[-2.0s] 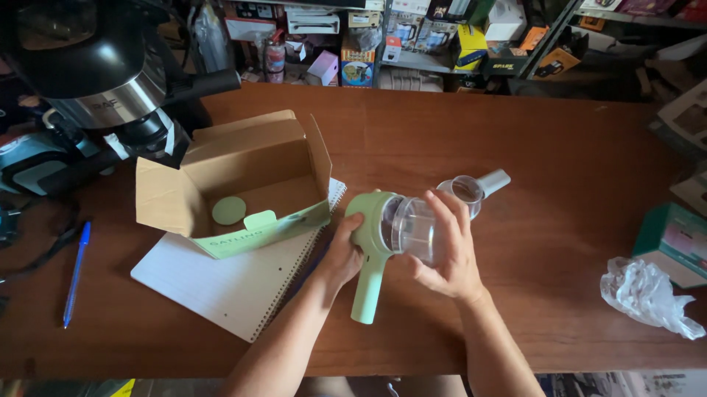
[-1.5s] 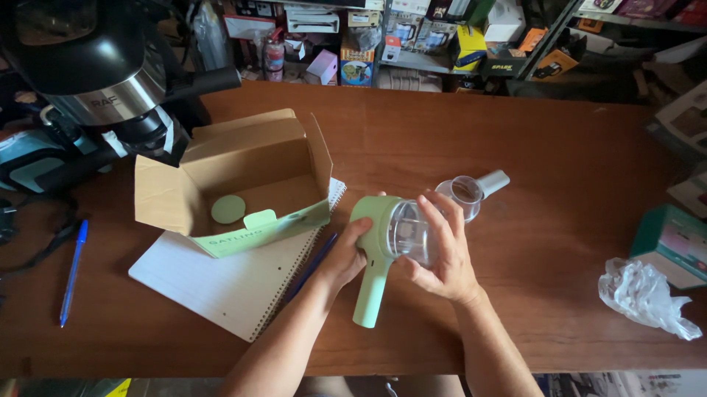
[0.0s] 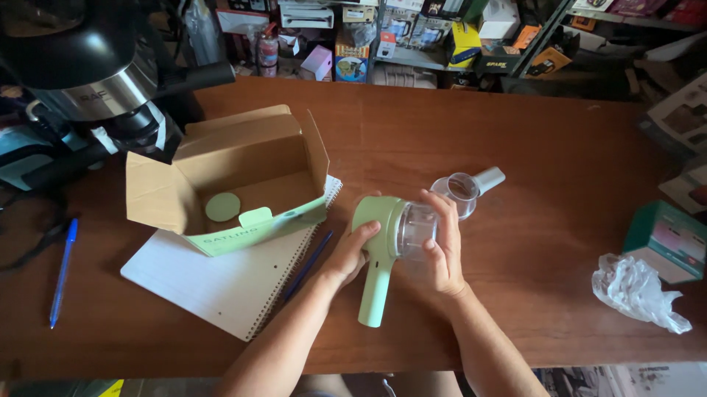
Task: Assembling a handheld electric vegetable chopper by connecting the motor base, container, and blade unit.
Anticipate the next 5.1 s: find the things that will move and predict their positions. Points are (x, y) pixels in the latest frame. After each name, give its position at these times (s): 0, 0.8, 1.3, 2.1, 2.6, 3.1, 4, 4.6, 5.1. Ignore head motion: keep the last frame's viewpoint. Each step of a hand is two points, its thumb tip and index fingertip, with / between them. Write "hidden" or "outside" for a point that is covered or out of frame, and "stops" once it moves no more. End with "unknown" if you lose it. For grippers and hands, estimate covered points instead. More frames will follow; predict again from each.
mint green chopper motor base with handle: (379, 235) (379, 235) (386, 243) (388, 245) (388, 244) (390, 245) (373, 219) (388, 228) (402, 242)
clear plastic chopper container: (418, 230) (419, 230) (426, 254) (428, 257) (431, 247) (432, 250) (411, 203) (418, 202) (414, 215)
left hand: (382, 218)/(378, 190) (395, 213)/(383, 198) (395, 245)/(392, 200) (398, 254)/(396, 205) (396, 243)/(390, 201) (405, 251)/(393, 207) (372, 215)/(348, 185) (393, 239)/(367, 189) (407, 275)/(379, 181)
right hand: (431, 244)/(425, 192) (429, 240)/(420, 194) (449, 229)/(421, 202) (442, 227)/(408, 219) (462, 218)/(414, 209) (459, 216)/(406, 223) (388, 232)/(436, 183) (402, 248)/(448, 176) (408, 272)/(445, 177)

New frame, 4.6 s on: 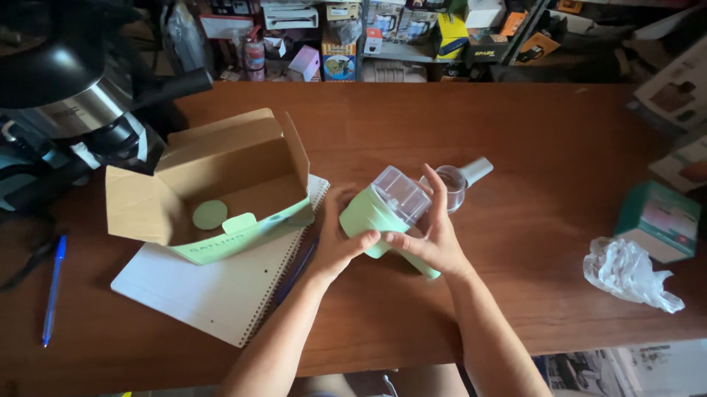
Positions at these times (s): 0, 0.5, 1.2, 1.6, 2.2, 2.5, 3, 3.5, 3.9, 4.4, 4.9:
mint green chopper motor base with handle: (373, 223) (387, 236) (395, 252) (401, 272) (393, 276) (391, 275) (387, 260) (400, 268) (400, 276) (406, 275) (410, 274)
clear plastic chopper container: (401, 195) (398, 208) (398, 223) (402, 248) (393, 248) (393, 248) (371, 231) (377, 243) (380, 266) (380, 262) (386, 264)
left hand: (378, 233)/(350, 185) (394, 268)/(361, 176) (409, 282)/(375, 197) (420, 297)/(373, 220) (412, 284)/(364, 213) (407, 290)/(367, 212) (402, 273)/(344, 212) (394, 269)/(349, 225) (397, 266)/(390, 216) (395, 262)/(386, 218) (403, 263)/(393, 216)
right hand: (388, 241)/(430, 167) (395, 265)/(425, 168) (402, 276)/(428, 183) (390, 299)/(409, 217) (372, 281)/(397, 227) (373, 277)/(398, 228) (398, 302)/(439, 263) (389, 278)/(418, 230) (391, 289)/(420, 233) (384, 296)/(412, 239) (385, 290)/(413, 239)

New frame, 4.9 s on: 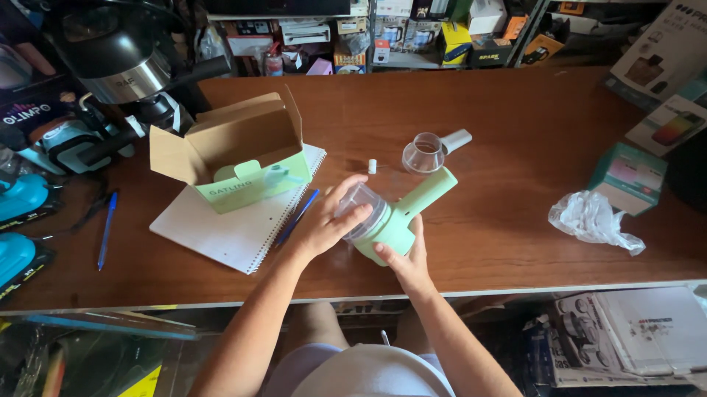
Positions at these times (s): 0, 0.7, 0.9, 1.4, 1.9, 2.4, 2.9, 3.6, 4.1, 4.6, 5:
mint green chopper motor base with handle: (389, 232) (383, 231) (384, 230) (383, 231) (391, 237) (396, 237) (395, 237) (391, 235) (383, 251) (376, 257) (369, 264)
clear plastic chopper container: (360, 212) (355, 210) (354, 209) (354, 210) (357, 209) (361, 212) (368, 213) (366, 215) (351, 229) (347, 234) (340, 241)
left hand: (372, 207)/(368, 173) (367, 209)/(361, 176) (365, 206)/(359, 177) (366, 205)/(361, 179) (369, 195)/(363, 170) (375, 208)/(366, 176) (386, 215)/(373, 180) (380, 219)/(370, 183) (377, 211)/(368, 193) (350, 237)/(358, 202) (349, 251)/(354, 213)
right hand: (365, 243)/(394, 203) (362, 249)/(390, 201) (362, 249)/(391, 202) (361, 252)/(392, 202) (383, 249)/(409, 202) (393, 245)/(418, 202) (381, 249)/(415, 200) (368, 257)/(408, 202) (353, 278)/(393, 228) (345, 271)/(374, 253) (354, 289)/(358, 269)

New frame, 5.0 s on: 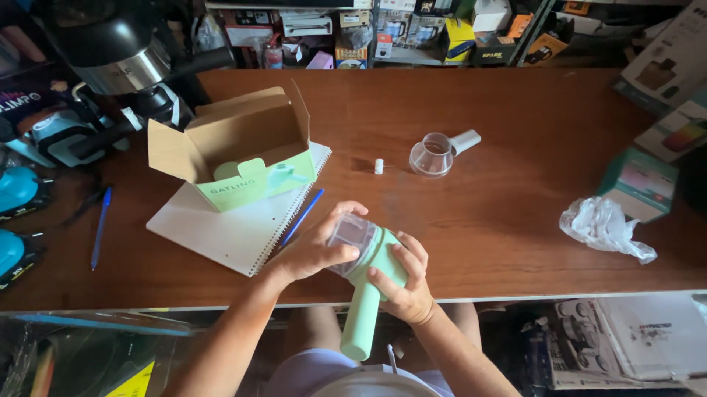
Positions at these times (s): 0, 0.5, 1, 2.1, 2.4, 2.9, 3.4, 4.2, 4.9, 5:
mint green chopper motor base with handle: (379, 268) (374, 268) (372, 269) (385, 256) (410, 197) (370, 151) (351, 141) (375, 166) stops
clear plastic chopper container: (350, 244) (344, 241) (343, 243) (357, 231) (388, 161) (364, 115) (379, 118) (411, 162) stops
left hand: (360, 255)/(364, 215) (353, 271)/(357, 223) (350, 269)/(354, 225) (360, 213)/(379, 190) (326, 185)/(341, 121) (385, 167)/(352, 124) (362, 153)/(325, 117) (365, 161)/(362, 126) (375, 170)/(369, 134) (377, 171)/(369, 135)
right hand: (362, 292)/(368, 273) (361, 295)/(360, 277) (362, 300)/(355, 279) (354, 273)/(390, 251) (388, 208)/(450, 171) (460, 175)/(431, 128) (393, 181)/(384, 168) (409, 187)/(431, 129) (405, 179)/(417, 136) (408, 172)/(418, 131)

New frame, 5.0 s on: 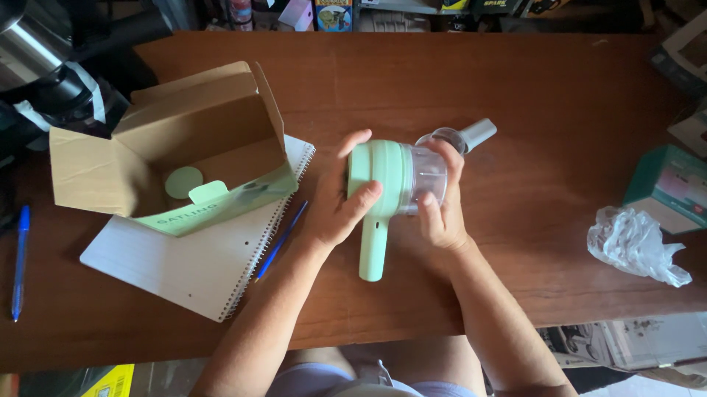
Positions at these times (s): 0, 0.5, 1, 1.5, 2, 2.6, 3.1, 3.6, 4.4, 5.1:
mint green chopper motor base with handle: (378, 185) (383, 188) (389, 187) (385, 186) (388, 192) (386, 195) (388, 197) (395, 205) (390, 204) (394, 200)
clear plastic chopper container: (426, 180) (428, 182) (433, 183) (438, 189) (438, 192) (434, 198) (436, 192) (434, 188) stops
left hand: (378, 190)/(367, 138) (385, 195)/(372, 139) (397, 208)/(381, 149) (382, 214)/(368, 133) (394, 234)/(379, 158) (396, 241)/(377, 166) (404, 243)/(381, 170) (416, 247)/(398, 205) (416, 244)/(387, 197) (413, 233)/(399, 189)
right hand: (420, 196)/(433, 135) (438, 176)/(418, 138) (442, 180)/(424, 133) (435, 219)/(445, 136) (419, 228)/(442, 140) (407, 233)/(425, 160) (414, 233)/(432, 143) (445, 190)/(417, 146) (445, 220)/(431, 137) (444, 184)/(427, 139)

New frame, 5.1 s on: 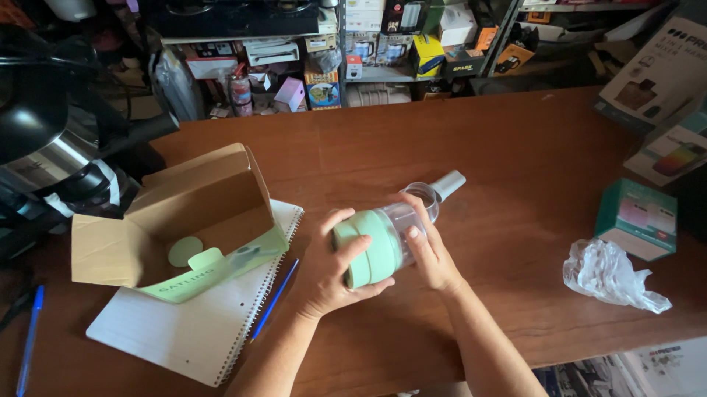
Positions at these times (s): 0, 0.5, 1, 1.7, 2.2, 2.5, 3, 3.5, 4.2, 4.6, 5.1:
mint green chopper motor base with handle: (368, 248) (316, 226) (329, 202) (370, 197) (381, 195) (360, 194) (367, 212) (431, 200) (399, 212) stops
clear plastic chopper container: (404, 230) (354, 213) (350, 194) (333, 203) (343, 195) (318, 185) (327, 187) (394, 205) (387, 223) (378, 219) (377, 219)
left hand: (390, 277)/(368, 238) (298, 220)/(307, 181) (315, 199)/(291, 180) (316, 206)/(335, 185) (320, 203)/(332, 184) (288, 206)/(319, 179) (339, 228)/(314, 181) (390, 282)/(341, 203) (389, 260)/(344, 212) (378, 252)/(332, 205) (378, 251)/(331, 204)
right hand: (411, 230)/(394, 192) (353, 251)/(346, 235) (358, 247)/(373, 223) (356, 239)/(356, 229) (376, 239)/(359, 235) (364, 249)/(373, 228) (368, 255)/(371, 237) (432, 210)/(403, 236) (403, 227)/(377, 256) stops

